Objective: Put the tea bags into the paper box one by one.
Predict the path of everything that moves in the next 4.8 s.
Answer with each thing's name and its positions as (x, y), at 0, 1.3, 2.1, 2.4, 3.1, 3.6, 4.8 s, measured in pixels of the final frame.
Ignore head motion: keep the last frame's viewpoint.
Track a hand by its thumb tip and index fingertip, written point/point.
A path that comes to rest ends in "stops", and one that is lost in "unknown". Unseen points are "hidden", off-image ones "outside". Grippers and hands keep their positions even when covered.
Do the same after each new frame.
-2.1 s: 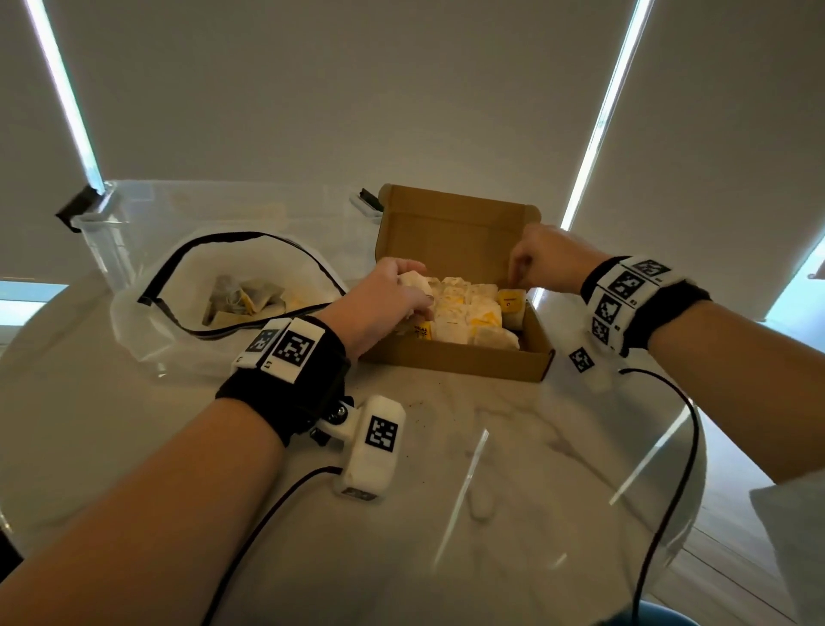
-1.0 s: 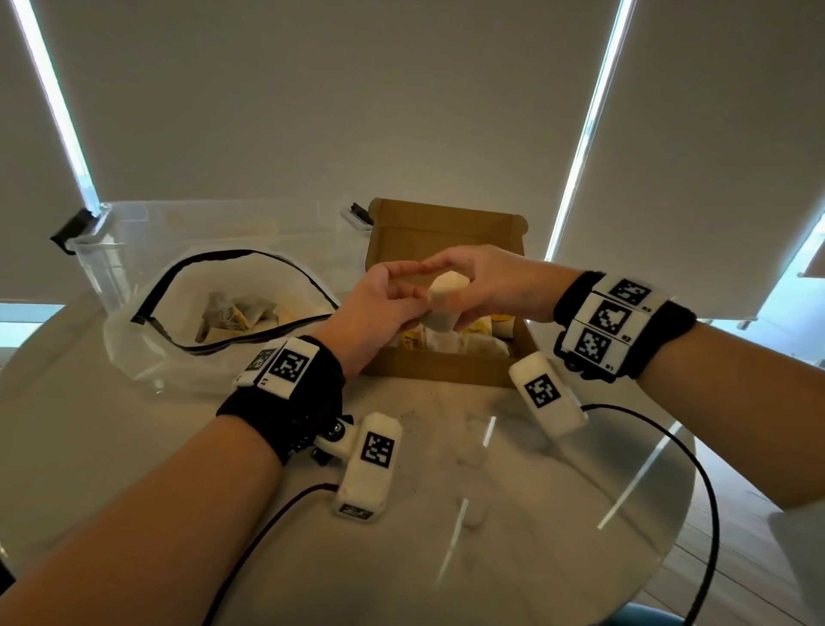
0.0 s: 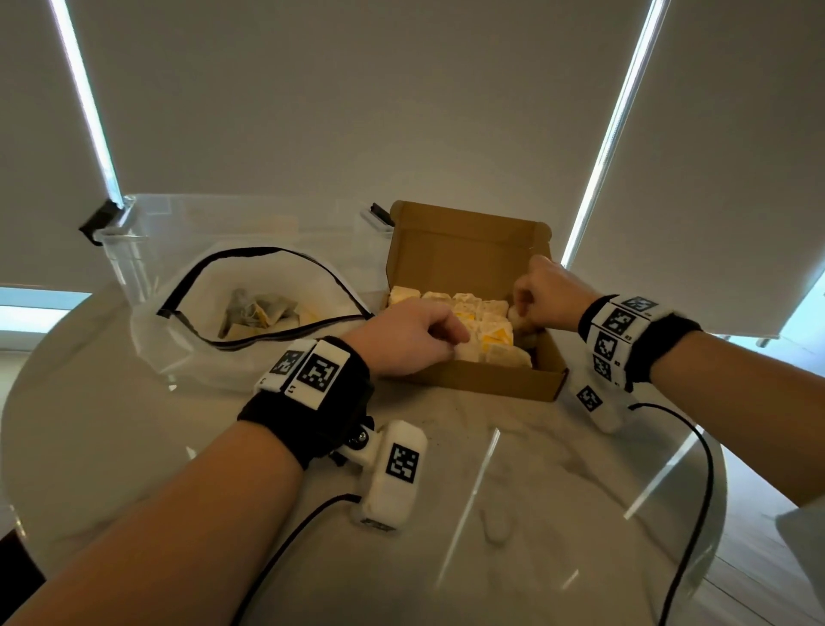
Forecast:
translucent pouch with black zipper: (247, 318) (266, 318) (270, 320) (267, 322) stops
bunch of tea bags: hidden (259, 321) (260, 322) (255, 306) (453, 262) (482, 258) (439, 314)
left hand: (457, 344)/(475, 335) (250, 367)/(223, 274) (256, 370)/(228, 278) (256, 370)/(228, 275) (420, 225)/(432, 218) (468, 246)/(481, 249) (442, 294)/(450, 285)
right hand: (521, 320)/(522, 316) (275, 323)/(271, 329) (267, 341)/(272, 336) (266, 317)/(285, 318) (435, 273)/(430, 267) (472, 276)/(469, 260) (538, 315)/(537, 294)

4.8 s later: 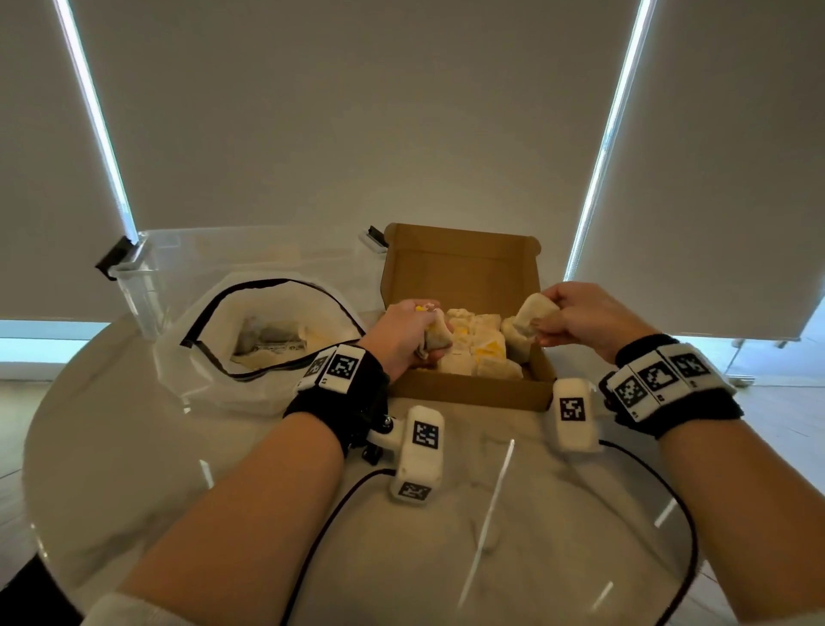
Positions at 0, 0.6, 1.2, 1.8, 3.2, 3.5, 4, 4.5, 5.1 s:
bunch of tea bags: (433, 329) (447, 308) hidden hidden hidden hidden hidden hidden hidden
tea bag with yellow tag: (531, 316) (499, 303) (481, 320) (513, 341) hidden hidden hidden hidden hidden
tea bag with yellow tag: hidden hidden hidden hidden (478, 316) (519, 328) (515, 335) hidden hidden
tea bag with yellow tag: hidden hidden hidden hidden (439, 322) (434, 324) (435, 326) (437, 327) (465, 312)
left hand: (435, 310)/(442, 301) (478, 301)/(475, 301) (470, 293)/(472, 297) (440, 314)/(444, 319) (471, 329)/(466, 310) (468, 334)/(467, 318) (464, 307)/(466, 319) (402, 259)/(447, 279) (461, 313)/(448, 286)
right hand: (529, 326)/(528, 305) (494, 318)/(484, 288) (467, 329)/(470, 319) (512, 344)/(509, 335) (476, 329)/(464, 308) (509, 335)/(524, 323) (516, 349)/(519, 338) (442, 312)/(454, 326) (477, 317)/(467, 302)

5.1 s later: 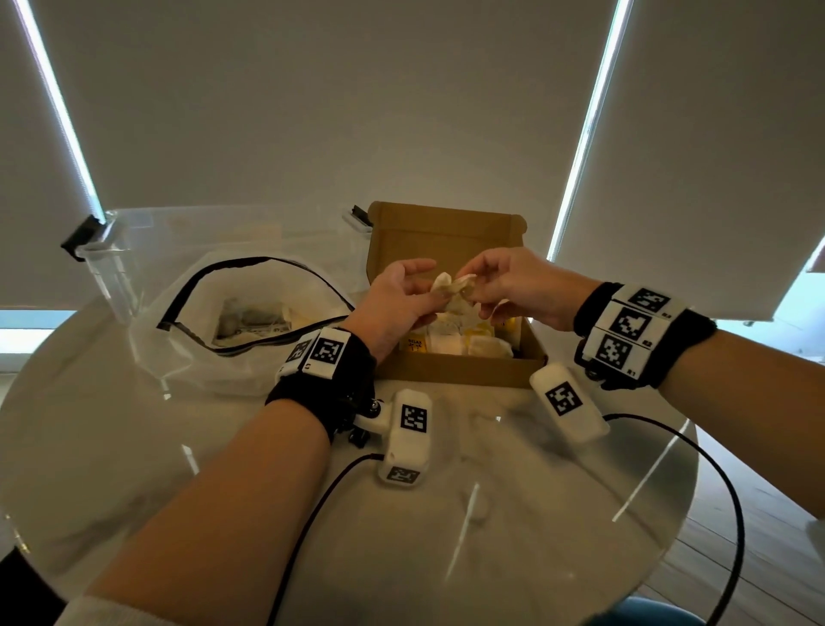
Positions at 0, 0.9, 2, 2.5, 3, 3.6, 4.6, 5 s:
translucent pouch with black zipper: (247, 323) (247, 323) (247, 323) (247, 323) (224, 332) (216, 336) (239, 324) (216, 319)
tea bag with yellow tag: (452, 292) (460, 296) (490, 321) hidden hidden hidden hidden hidden
bunch of tea bags: hidden hidden hidden hidden hidden (206, 325) (191, 305) (304, 222)
left hand: (448, 293)/(435, 265) (450, 286)/(443, 258) (460, 358)/(458, 348) (314, 233)/(333, 217) (234, 337)/(224, 321) (184, 341)/(192, 308) (184, 351)/(193, 303) (177, 223)/(203, 209)
right hand: (465, 296)/(455, 281) (461, 282)/(454, 285) (484, 331)/(482, 321) (390, 273)/(370, 270) (234, 347)/(239, 339) (200, 345)/(200, 321) (207, 298)/(198, 287) (320, 188)/(317, 164)

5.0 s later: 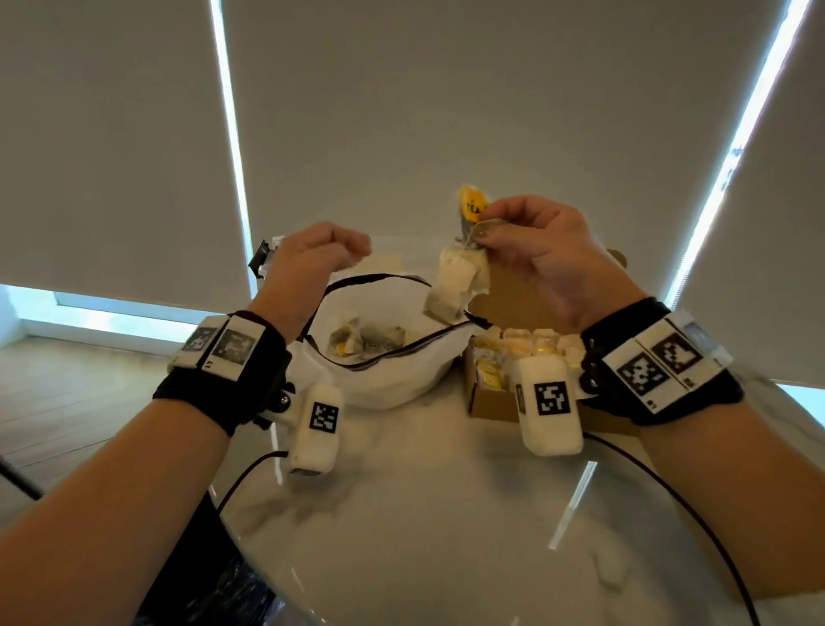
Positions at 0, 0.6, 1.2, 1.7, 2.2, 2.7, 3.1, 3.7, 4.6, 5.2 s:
bunch of tea bags: (460, 265) (581, 295) (534, 329) (538, 335) (526, 347) (523, 352) (517, 355) (505, 372) (509, 372) (510, 378)
tea bag with yellow tag: hidden hidden hidden (559, 334) (577, 328) (646, 314) (633, 352) (597, 359) (611, 371) (611, 371)
tea bag with yellow tag: hidden hidden hidden hidden (537, 317) (539, 320) (547, 316) (527, 341) (576, 331) (636, 361)
left hand: (351, 257)/(374, 248) (576, 344)/(593, 317) (532, 296)/(544, 299) (573, 349)/(565, 324) (556, 322)/(563, 327) (564, 328)/(559, 343) (569, 330)/(557, 346) (552, 365)/(539, 361) (551, 324)/(557, 335) (537, 341)/(539, 350)
right hand: (478, 235)/(481, 215) (603, 267)/(614, 253) (553, 317)/(540, 309) (553, 322)/(558, 317) (573, 339)/(575, 312) (655, 309)/(649, 301) (621, 365)/(620, 348) (606, 379)/(610, 364) (559, 330)/(556, 309) (615, 337)/(606, 337)

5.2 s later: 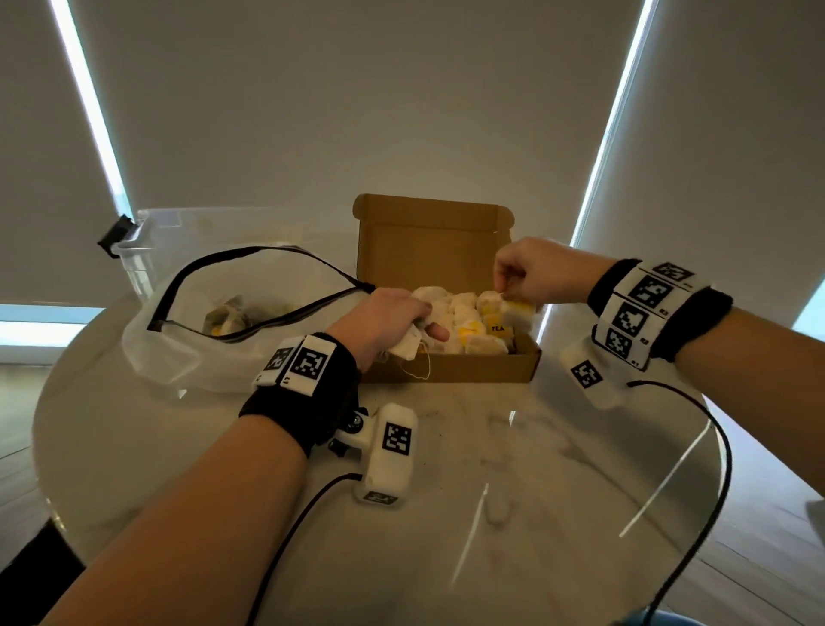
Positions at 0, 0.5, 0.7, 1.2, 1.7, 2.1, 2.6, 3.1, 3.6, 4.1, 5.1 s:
bunch of tea bags: (409, 342) (409, 350) (407, 351) (403, 345) (407, 361) (406, 365) (412, 353) (419, 336) (408, 350) (402, 359) (402, 344)
tea bag with yellow tag: (518, 312) (502, 323) (497, 327) (491, 322) (491, 322) hidden hidden hidden hidden hidden hidden
tea bag with yellow tag: hidden hidden hidden hidden hidden hidden hidden (439, 310) (480, 309) (511, 312) (495, 319)
left hand: (431, 302)/(435, 311) (439, 313)/(438, 324) (438, 315)/(426, 319) (440, 304)/(441, 307) (455, 337)/(455, 328) (450, 338)/(455, 333) (451, 301)/(452, 322) (435, 259)/(449, 283) (448, 327)/(447, 306) (447, 326)/(448, 324) (444, 315)/(448, 307)
right hand: (505, 292)/(497, 293) (503, 341)/(490, 331) (506, 336)/(485, 330) (476, 307)/(481, 308) (459, 291)/(470, 278) (497, 337)/(487, 328) (495, 335)/(494, 330) (430, 311)/(444, 321) (482, 296)/(484, 282) (504, 317)/(501, 309) (504, 310)/(480, 301)

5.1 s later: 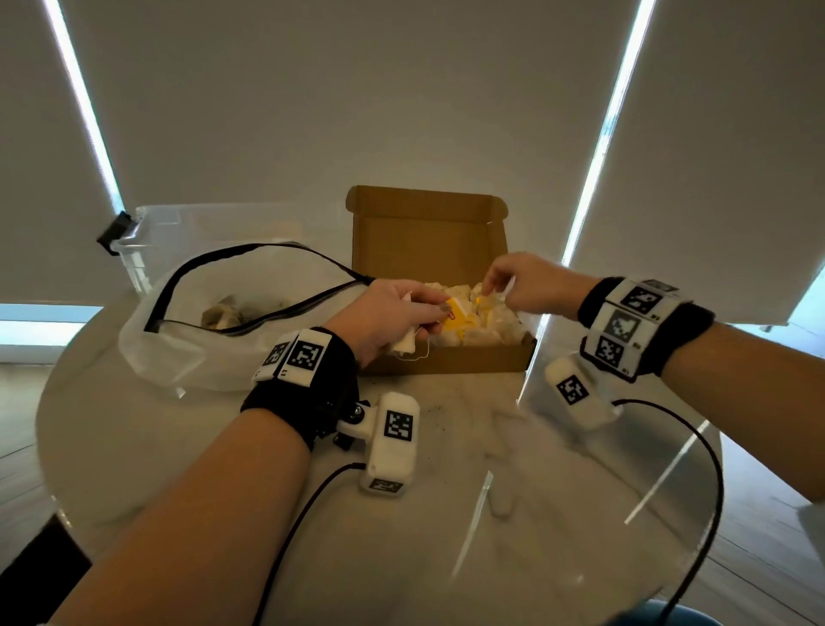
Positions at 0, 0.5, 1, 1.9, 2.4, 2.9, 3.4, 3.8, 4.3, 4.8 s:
bunch of tea bags: (405, 339) (426, 349) (433, 327) (418, 320) (478, 284) (454, 277) (427, 270) (439, 269) hidden hidden
tea bag with yellow tag: hidden hidden hidden (490, 299) (553, 282) (572, 284) (532, 289) (473, 294) (541, 291) (528, 320)
left hand: (446, 309)/(450, 302) (471, 317)/(474, 311) (435, 266)/(457, 282) (445, 275)/(439, 266) (518, 303)/(512, 280) (483, 285)/(498, 293) (455, 261)/(474, 245) (481, 282)/(472, 266) (490, 266)/(493, 265) (515, 335)/(509, 313)
right hand: (506, 304)/(481, 296) (480, 318)/(465, 302) (511, 332)/(504, 326) (485, 298)/(486, 285) (543, 281)/(535, 267) (572, 292)/(547, 250) (526, 284)/(522, 287) (484, 306)/(465, 295) (539, 301)/(542, 296) (531, 331)/(527, 319)

